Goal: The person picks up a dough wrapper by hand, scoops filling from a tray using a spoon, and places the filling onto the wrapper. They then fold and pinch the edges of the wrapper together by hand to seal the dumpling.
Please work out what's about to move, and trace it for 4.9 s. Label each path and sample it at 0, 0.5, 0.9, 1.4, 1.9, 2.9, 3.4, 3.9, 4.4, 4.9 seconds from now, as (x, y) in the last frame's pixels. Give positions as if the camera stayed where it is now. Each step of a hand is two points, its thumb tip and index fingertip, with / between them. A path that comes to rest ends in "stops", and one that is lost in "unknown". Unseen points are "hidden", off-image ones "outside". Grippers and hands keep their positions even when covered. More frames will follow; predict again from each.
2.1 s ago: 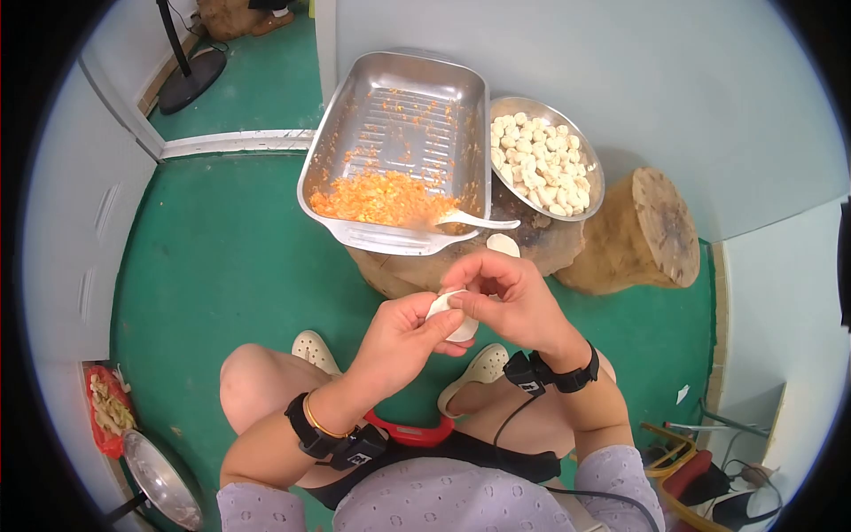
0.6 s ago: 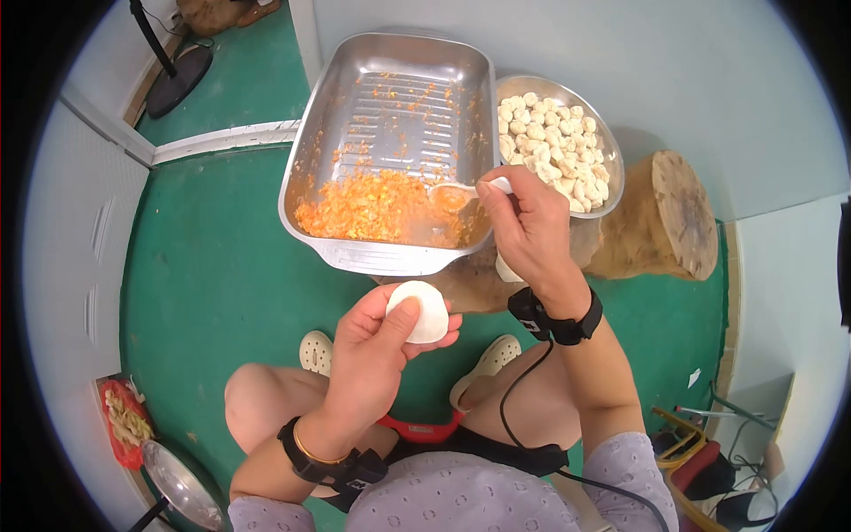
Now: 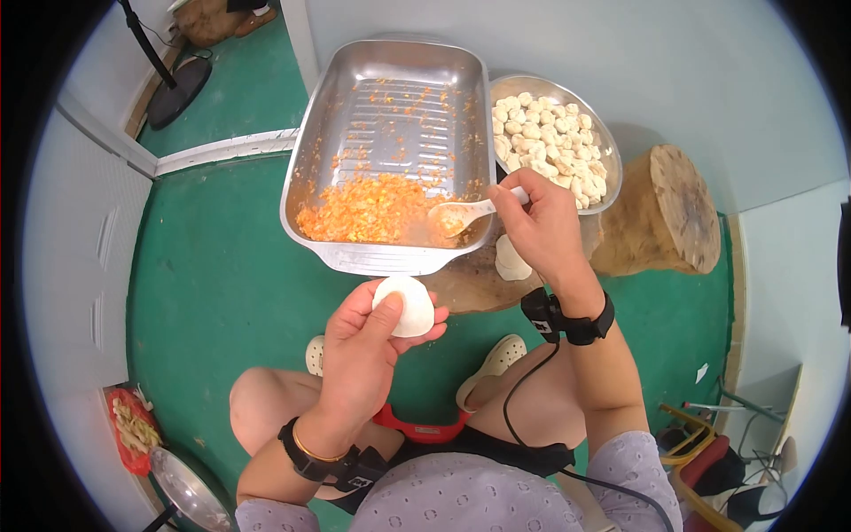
round white dough wrapper: (403, 306) (423, 309) (444, 320) (444, 318) (445, 321) (451, 321) (455, 321) (444, 317) (393, 300) (329, 276)
left hand: (395, 294)/(416, 284) (418, 297)/(435, 288) (439, 307)/(452, 299) stops
right hand: (495, 193)/(501, 195) (631, 239)/(618, 214) unknown

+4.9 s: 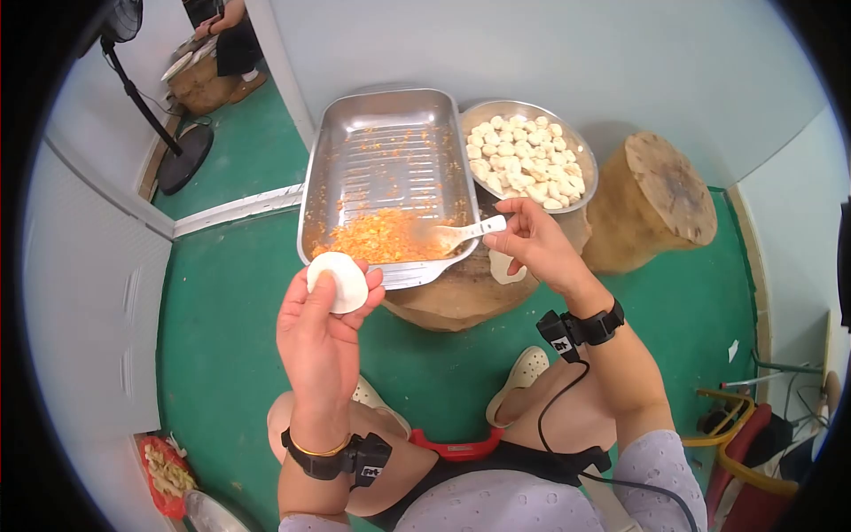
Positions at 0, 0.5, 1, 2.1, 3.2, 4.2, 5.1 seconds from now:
round white dough wrapper: (338, 282) (343, 276) (365, 279) (375, 283) (373, 284) (363, 280) (369, 275)
white spoon: (464, 234) (459, 225) (470, 229) (470, 229) (470, 229) (454, 228) (456, 204)
left hand: (323, 274)/(338, 257) (325, 268)/(344, 256) (348, 271)/(368, 256) (356, 273)/(375, 257) (353, 274)/(372, 259) (345, 269)/(365, 256) (356, 272)/(370, 253)
right hand: (488, 233)/(498, 209) (467, 206)/(478, 211) (775, 467)/(763, 419) (765, 492)/(758, 478) (754, 498)/(767, 483) (473, 214)/(472, 210) (497, 174)/(483, 184)

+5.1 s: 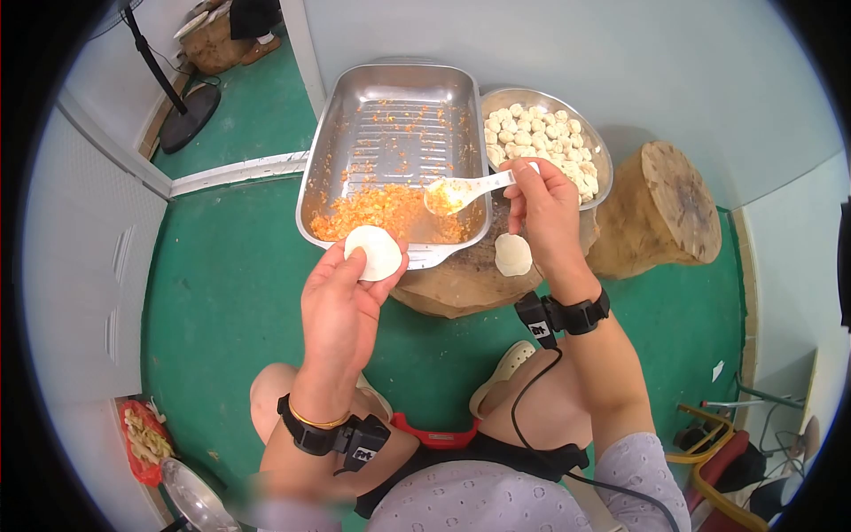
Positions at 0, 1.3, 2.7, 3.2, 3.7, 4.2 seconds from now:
round white dough wrapper: (372, 253) (367, 247) (395, 244) (396, 243) (399, 246) (404, 254)
white spoon: (473, 188) (466, 198) (426, 254) (455, 237) (475, 203) (468, 223)
left hand: (359, 249)/(375, 230) (356, 249)/(371, 223) (394, 253)/(401, 220) (395, 251)/(403, 218) (394, 256)/(406, 224) (396, 267)/(411, 228)
right hand: (519, 162)/(503, 171) (499, 171)/(488, 180) (445, 284)/(443, 264) (488, 263)/(487, 244) (509, 191)/(501, 191) (468, 272)/(466, 253)

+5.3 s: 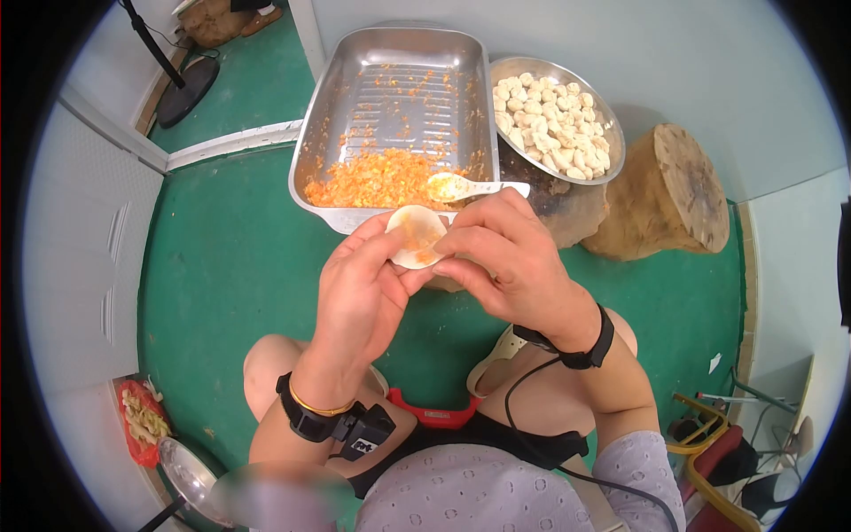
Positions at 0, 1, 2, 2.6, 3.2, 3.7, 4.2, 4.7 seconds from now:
round white dough wrapper: (416, 237) (421, 250) (422, 259) (431, 266) (437, 269) (439, 258) (450, 261) (446, 264)
left hand: (391, 224)/(420, 206) (410, 229)/(428, 223) (427, 256)/(436, 233) (428, 252)/(447, 240) (435, 257)/(441, 254) (418, 234)/(440, 238) (442, 262)/(441, 254) (439, 260)/(441, 254)
right hand: (451, 266)/(453, 249) (455, 273)/(452, 262) (454, 277)/(451, 262) (459, 266)/(463, 259) (459, 261)/(459, 249) (466, 249)/(468, 244) stops

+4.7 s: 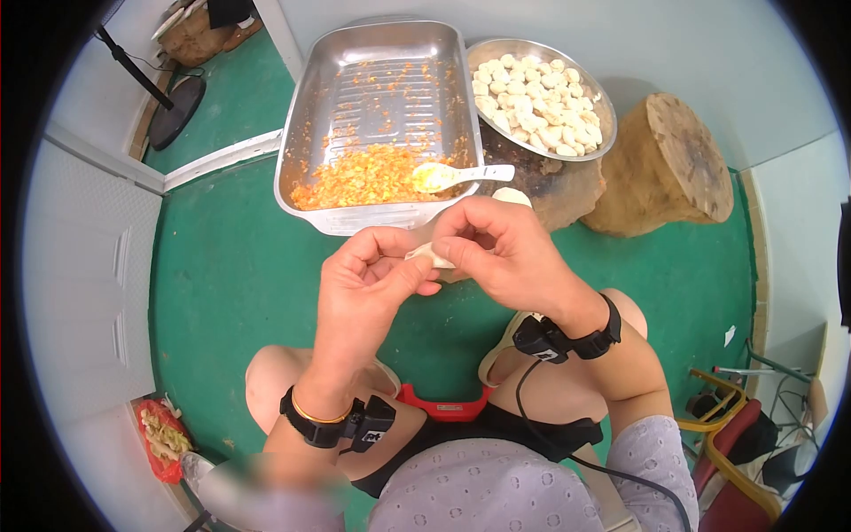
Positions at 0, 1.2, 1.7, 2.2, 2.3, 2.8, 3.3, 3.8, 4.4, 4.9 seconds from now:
round white dough wrapper: (429, 255) (424, 240) (418, 256) (411, 248) (410, 250) (412, 257) (417, 259) (429, 254) (437, 258) (438, 273)
left hand: (421, 253)/(423, 246) (400, 238)/(407, 236) (415, 252)/(419, 244) (401, 245)/(407, 238) (403, 248)/(409, 240) (410, 254)/(415, 244) (413, 258)/(418, 248) (415, 254)/(421, 248) (413, 260)/(417, 250) (419, 267)/(418, 272)
right hand: (444, 241)/(446, 246) (447, 231)/(436, 232) (440, 250)/(436, 250) (439, 248)/(431, 242) (437, 250)/(433, 249) (434, 248)/(434, 249) (435, 249)/(433, 248) (435, 243)/(431, 244) (445, 243)/(444, 246) (433, 257)/(431, 260)

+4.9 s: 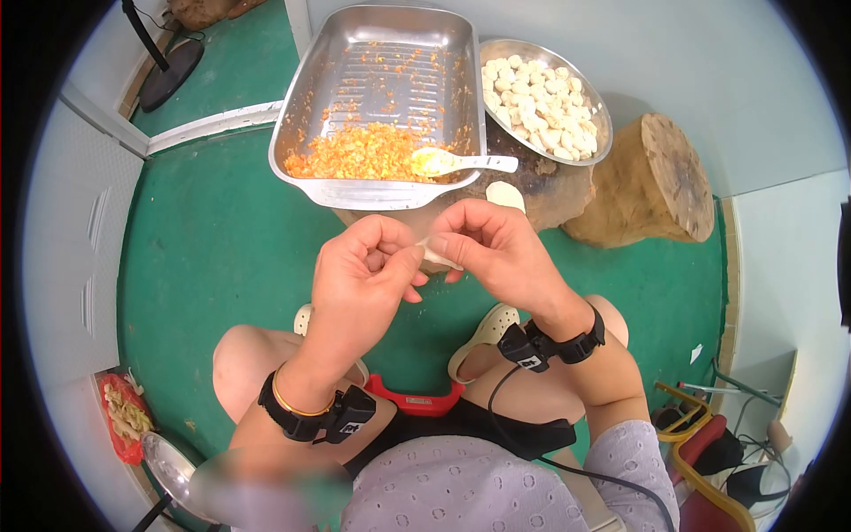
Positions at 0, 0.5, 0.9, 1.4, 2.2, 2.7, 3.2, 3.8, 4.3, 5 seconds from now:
round white dough wrapper: (437, 254) (433, 255) (439, 255) (437, 255) (415, 232) (411, 237) (413, 242) (410, 253) (409, 256) (414, 249)
left hand: (419, 246)/(417, 251) (421, 248)/(422, 244) (417, 247)/(421, 243) (415, 243)/(415, 250) (400, 226)/(406, 217) (410, 234)/(415, 226) (411, 237)/(418, 233) (417, 247)/(419, 246) (418, 251)/(418, 246) (408, 239)/(416, 238)
right hand: (435, 237)/(432, 241) (435, 240)/(435, 245) (441, 233)/(432, 238) (440, 230)/(427, 237) (447, 233)/(435, 231) (441, 239)/(433, 238) (437, 243)/(432, 244) (439, 258)/(439, 253) (435, 256)/(436, 252) (436, 247)/(434, 243)

